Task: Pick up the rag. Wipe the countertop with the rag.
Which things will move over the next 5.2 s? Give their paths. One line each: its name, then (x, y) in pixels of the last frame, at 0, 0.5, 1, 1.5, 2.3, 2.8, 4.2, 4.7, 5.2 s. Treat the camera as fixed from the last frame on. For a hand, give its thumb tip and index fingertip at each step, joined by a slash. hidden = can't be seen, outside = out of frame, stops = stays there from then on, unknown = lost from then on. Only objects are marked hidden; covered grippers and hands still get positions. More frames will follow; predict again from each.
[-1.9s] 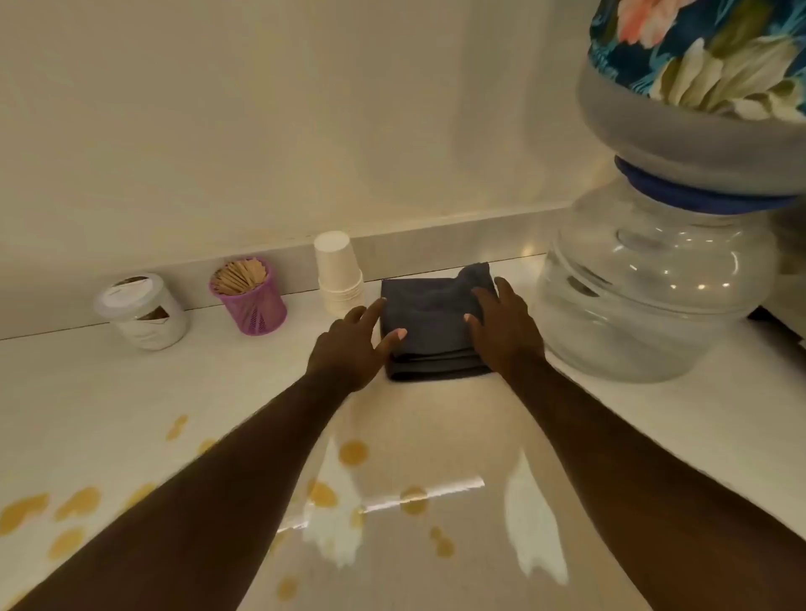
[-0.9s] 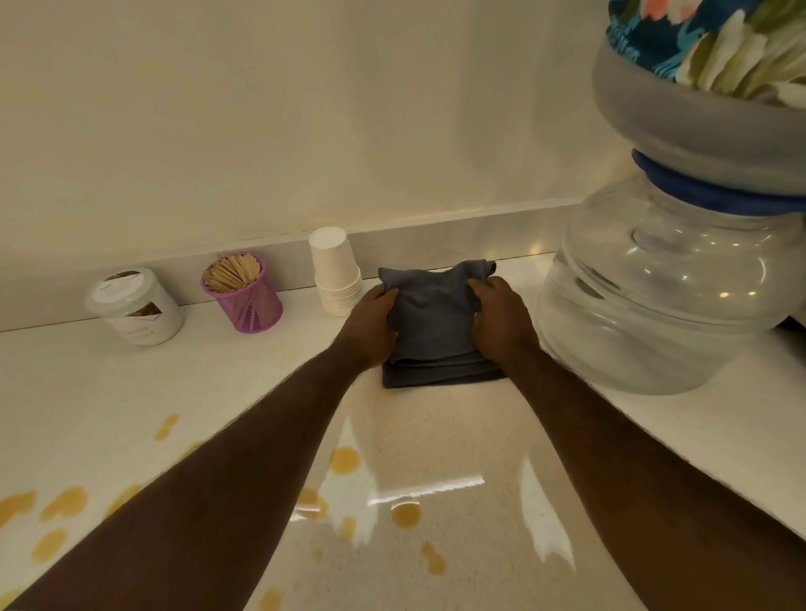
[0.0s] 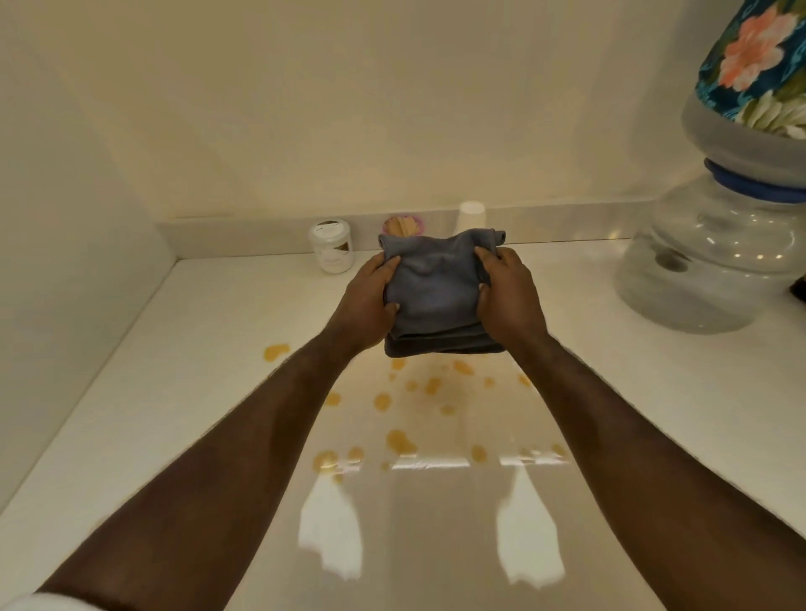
folded dark blue-gray rag: (440, 294) (298, 401) (291, 467) (302, 466) (330, 426) (297, 406) (357, 323) (343, 361) (394, 403)
left hand: (388, 307)/(389, 258) (249, 414)/(248, 359) (246, 489)/(244, 433) (216, 481)/(219, 465) (216, 453)/(206, 415) stops
right hand: (479, 282)/(476, 249) (351, 374)/(346, 344) (337, 446)/(336, 417) (253, 488)/(280, 434) (286, 443)/(314, 393) (260, 419)/(277, 380) (319, 333)/(343, 306) (298, 375)/(322, 339) (336, 412)/(366, 372)

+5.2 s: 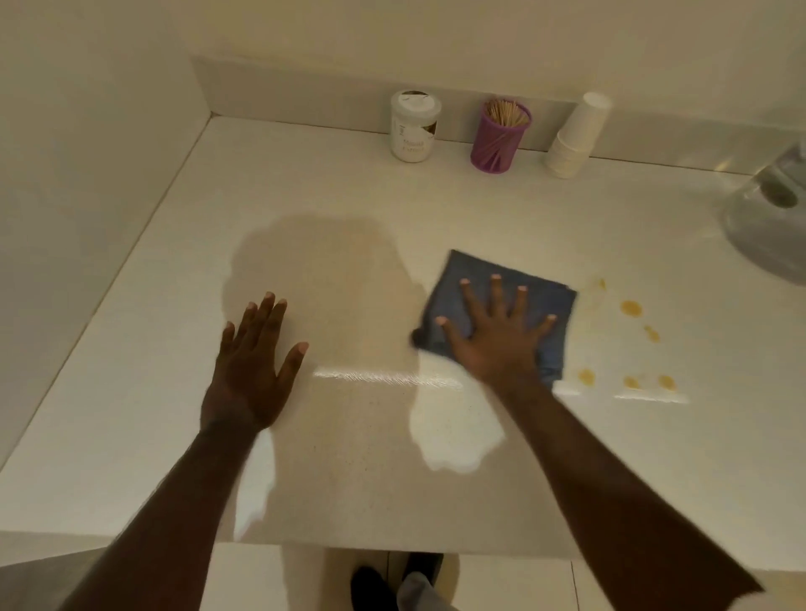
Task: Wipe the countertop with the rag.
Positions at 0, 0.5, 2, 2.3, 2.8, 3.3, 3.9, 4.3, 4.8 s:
folded dark blue-gray rag: (497, 317) (549, 328) (631, 354) (681, 412) (672, 312) (602, 264) (668, 309) (590, 373) (547, 440)
left hand: (300, 345)/(278, 301) (301, 345)/(278, 305) (462, 443)/(439, 383) (463, 437)/(434, 377) (468, 438)/(434, 379) (465, 433)/(437, 376) (464, 437)/(438, 377) (470, 444)/(442, 382) (484, 433)/(448, 381)
right hand: (431, 319)/(457, 281) (496, 330)/(524, 292) (593, 363)/(614, 319) (620, 414)/(644, 364) (628, 319)/(649, 286) (563, 270)/(577, 238) (619, 306)/(650, 280) (541, 381)/(567, 332) (498, 459)/(516, 387)

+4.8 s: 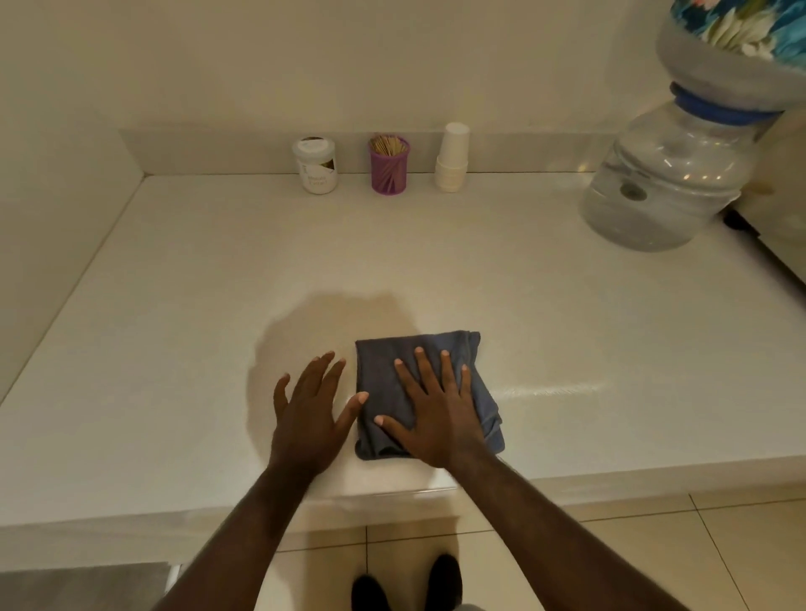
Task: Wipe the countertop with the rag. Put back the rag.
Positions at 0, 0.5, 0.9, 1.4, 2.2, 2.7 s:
folded dark blue-gray rag: (424, 396) (426, 395) (421, 397) (462, 307) (542, 181) (523, 194)
left hand: (361, 392)/(341, 360) (369, 360)/(350, 361) (374, 357)/(361, 355) (417, 277)/(406, 279) (511, 160)/(499, 158) (497, 170)/(496, 164)
right hand: (381, 415)/(400, 359) (457, 357)/(489, 362) (459, 357)/(470, 370) (519, 281)/(526, 299) (581, 161)/(585, 172) (551, 175)/(561, 177)

